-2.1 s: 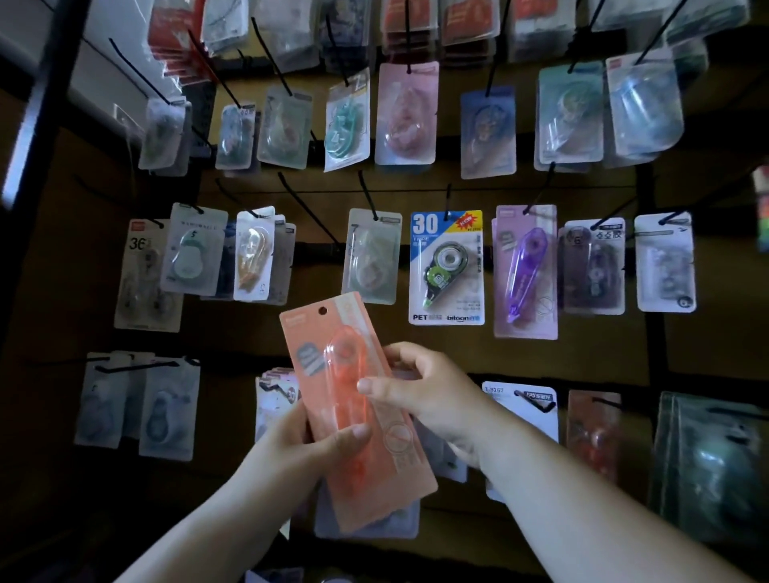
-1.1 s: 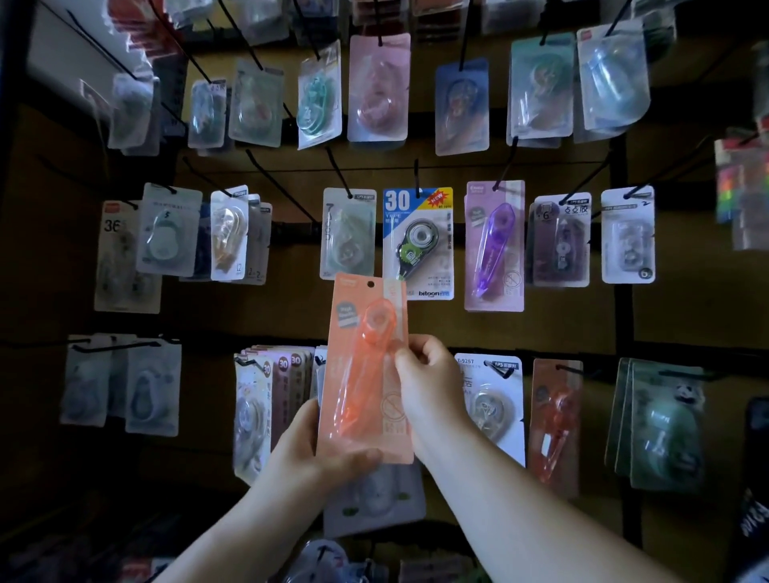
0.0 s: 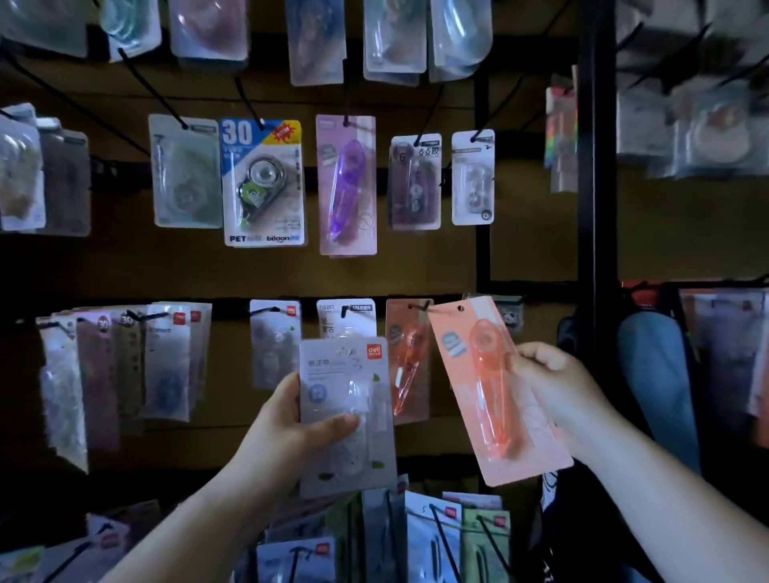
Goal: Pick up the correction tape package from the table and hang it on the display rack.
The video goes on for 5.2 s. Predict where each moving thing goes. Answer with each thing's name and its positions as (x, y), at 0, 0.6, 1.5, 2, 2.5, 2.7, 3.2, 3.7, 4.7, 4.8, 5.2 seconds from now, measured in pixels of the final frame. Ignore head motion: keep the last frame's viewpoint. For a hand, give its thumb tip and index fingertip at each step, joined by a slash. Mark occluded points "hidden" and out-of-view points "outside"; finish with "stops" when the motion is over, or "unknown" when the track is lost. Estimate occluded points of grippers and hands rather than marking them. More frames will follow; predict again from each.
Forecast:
orange correction tape package: (496, 388) (479, 396) (420, 364) (431, 352) stops
white correction fluid package with red logo: (347, 415) (335, 424) (294, 415) (269, 422) (230, 367) (238, 366) (251, 350) (273, 344) hidden hidden hidden
left hand: (357, 422)/(347, 382) (346, 429)/(336, 389) (303, 419)/(294, 380) (276, 426)/(267, 385) (212, 388)/(194, 360) (220, 382)/(198, 360) (242, 372)/(207, 327) (267, 367)/(234, 343) outside outside outside
right hand: (497, 356)/(494, 362) (485, 363)/(479, 367) (435, 349)/(436, 347) (288, 368)/(295, 332) (264, 310)/(263, 324) (273, 312)/(269, 326) (279, 310)/(273, 316) (294, 326)/(304, 310) outside outside outside

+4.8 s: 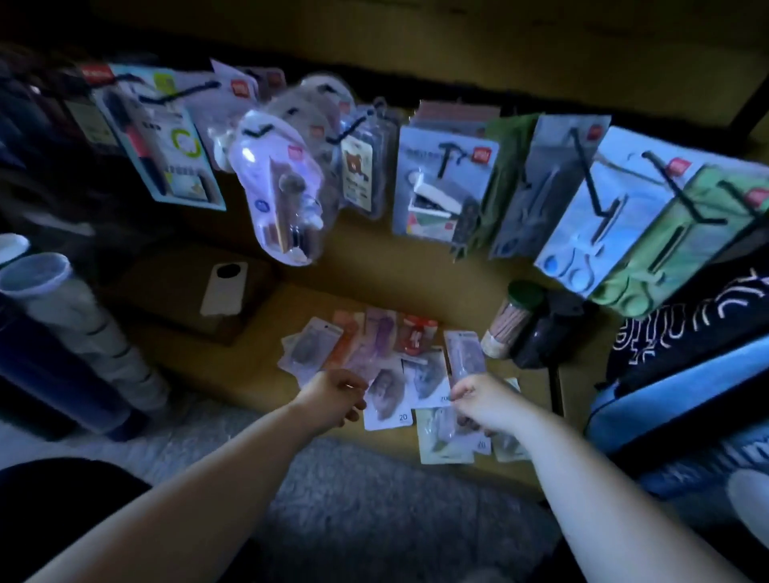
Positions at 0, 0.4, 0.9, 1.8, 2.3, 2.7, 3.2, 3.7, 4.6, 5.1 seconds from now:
white package with yellow correction tape: (463, 427) (463, 427) (463, 427) (465, 417) (461, 420) (468, 431) (507, 440) (516, 373) outside outside
cream correction tape package: (439, 442) (439, 442) (439, 442) (439, 441) (431, 428) (429, 425) (455, 424) (451, 342) hidden hidden
cream correction tape package: (509, 438) (509, 438) (509, 417) (493, 427) (493, 430) (499, 453) (545, 472) (589, 380) hidden hidden
left hand: (359, 385)/(368, 386) (414, 407)/(419, 415) (421, 419)/(420, 412) (444, 414)/(413, 419) (446, 414)/(417, 426) (450, 428)/(421, 423) (476, 453)/(468, 426) (477, 378)/(479, 347) unknown
right hand: (454, 396)/(441, 403) (483, 415)/(486, 416) (508, 423)/(531, 425) (475, 395)/(497, 423) (471, 419)/(486, 424) (478, 440)/(475, 435) (523, 457)/(516, 440) (560, 388)/(556, 357) unknown

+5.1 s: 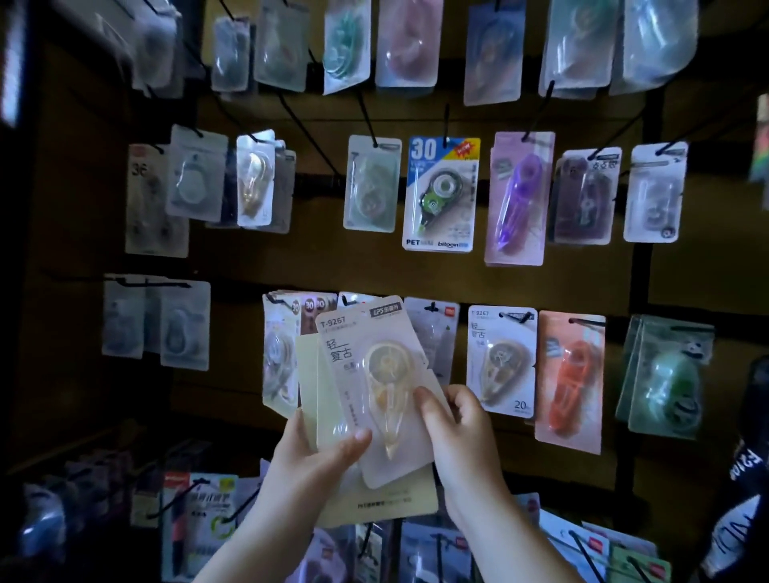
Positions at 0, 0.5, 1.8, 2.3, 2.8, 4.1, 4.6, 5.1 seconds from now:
white package with yellow correction tape: (383, 391) (345, 339) (300, 141) (308, 164) (314, 183) (305, 184) stops
cream correction tape package: (354, 439) (283, 373) (59, 251) (63, 262) (67, 273) (127, 322) (137, 327) (198, 322)
cream correction tape package: (312, 403) (247, 340) (35, 254) (41, 262) (46, 270) outside outside (30, 370)
left hand: (382, 426)/(350, 402) (328, 384)/(305, 356) (126, 298)/(133, 277) unknown
right hand: (412, 383)/(416, 397) (378, 324)/(383, 343) (319, 139)/(315, 148) unknown

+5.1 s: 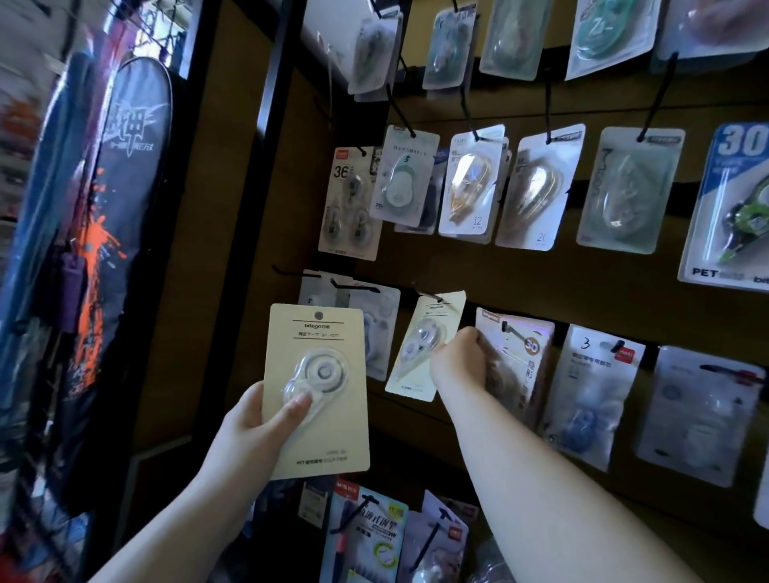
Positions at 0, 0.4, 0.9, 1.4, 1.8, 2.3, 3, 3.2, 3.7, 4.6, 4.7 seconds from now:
cream correction tape package: (425, 344) (437, 346) (464, 330) (464, 330) (464, 330) (464, 330) hidden hidden hidden hidden hidden
cream correction tape package: (316, 391) (316, 396) (364, 368) (395, 350) (404, 350) (420, 344) (408, 339) stops
left hand: (308, 391)/(311, 386) (313, 395)/(313, 389) (357, 410)/(321, 348) (376, 381)/(357, 332) (381, 376)/(365, 333) (397, 396)/(379, 366) outside outside outside outside outside
right hand: (455, 341)/(457, 340) (408, 378)/(428, 364) (402, 371)/(406, 370) (439, 349)/(434, 346) (450, 328)/(443, 330) (439, 378)/(445, 372) outside outside outside outside outside

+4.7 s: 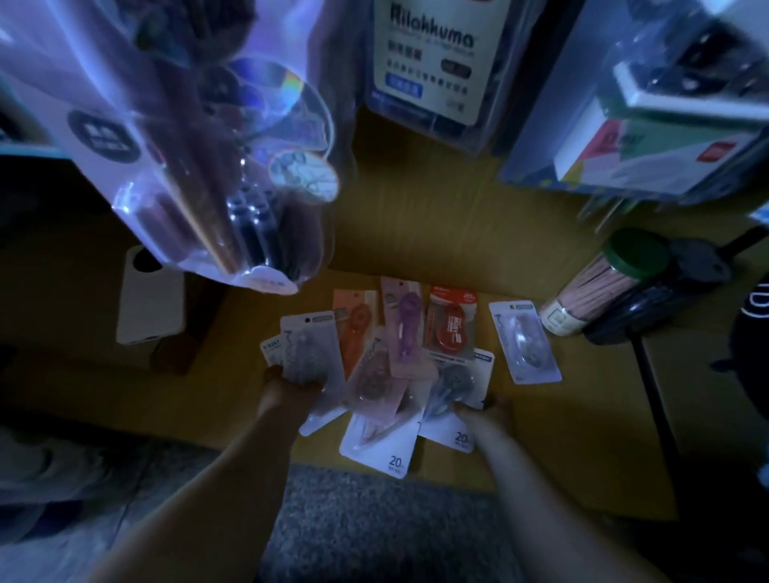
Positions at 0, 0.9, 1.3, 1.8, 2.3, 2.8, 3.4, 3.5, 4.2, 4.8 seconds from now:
pink Moon correction tape package: (376, 380) (435, 403) (442, 412) (526, 460) outside hidden hidden hidden hidden hidden
white package with blue correction tape: (455, 398) (468, 408) (476, 422) (607, 536) hidden hidden hidden hidden hidden hidden
lavender Moon correction tape package: (312, 358) (387, 394) (390, 393) (449, 504) hidden hidden hidden hidden hidden hidden
white package with pink correction tape: (384, 433) (387, 459) (391, 472) outside hidden hidden hidden hidden hidden hidden
left hand: (347, 370)/(312, 375) (389, 424)/(381, 412) (390, 416)/(389, 405) (454, 500)/(449, 457) outside/(504, 525) unknown
right hand: (449, 403)/(469, 402) (436, 397)/(447, 407) (440, 416)/(448, 420) (512, 485)/(513, 456) outside unknown

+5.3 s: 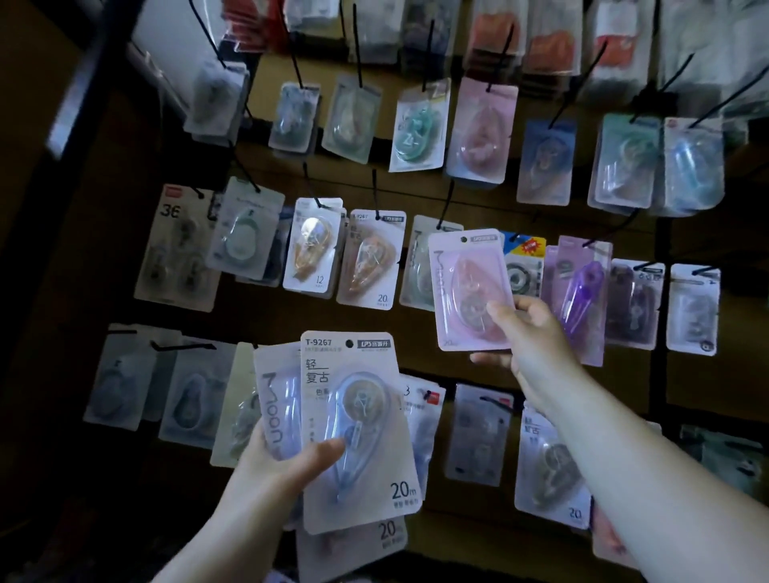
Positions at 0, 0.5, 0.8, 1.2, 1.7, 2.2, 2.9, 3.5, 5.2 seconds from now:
pink Moon correction tape package: (472, 290) (457, 226) (447, 236) (435, 263) (432, 265) (438, 253) stops
white package with blue correction tape: (358, 430) (326, 398) (319, 395) (326, 358) (329, 361) (380, 355) (411, 265) (367, 222) (372, 255)
lavender Moon correction tape package: (280, 406) (253, 371) (246, 368) (256, 331) (256, 338) (302, 333) (276, 366) (221, 375) (226, 381)
white package with pink correction tape: (351, 547) (312, 498) (306, 494) (316, 448) (318, 460) (366, 463) (302, 458) (237, 465) (239, 468)
left hand: (350, 471)/(342, 396) (313, 440)/(311, 371) (299, 433)/(306, 376) (331, 411)/(322, 340) (324, 377)/(314, 343) (368, 370)/(364, 334) (294, 367)/(289, 345) (231, 374)/(231, 349) (259, 368)/(246, 351)
right hand: (490, 298)/(491, 294) (470, 234)/(475, 234) (459, 242)/(462, 242) (443, 270)/(453, 268) (437, 290)/(466, 284) (385, 345)/(372, 341) (415, 242)/(413, 252) (365, 205)/(378, 220) (375, 261)/(398, 242)

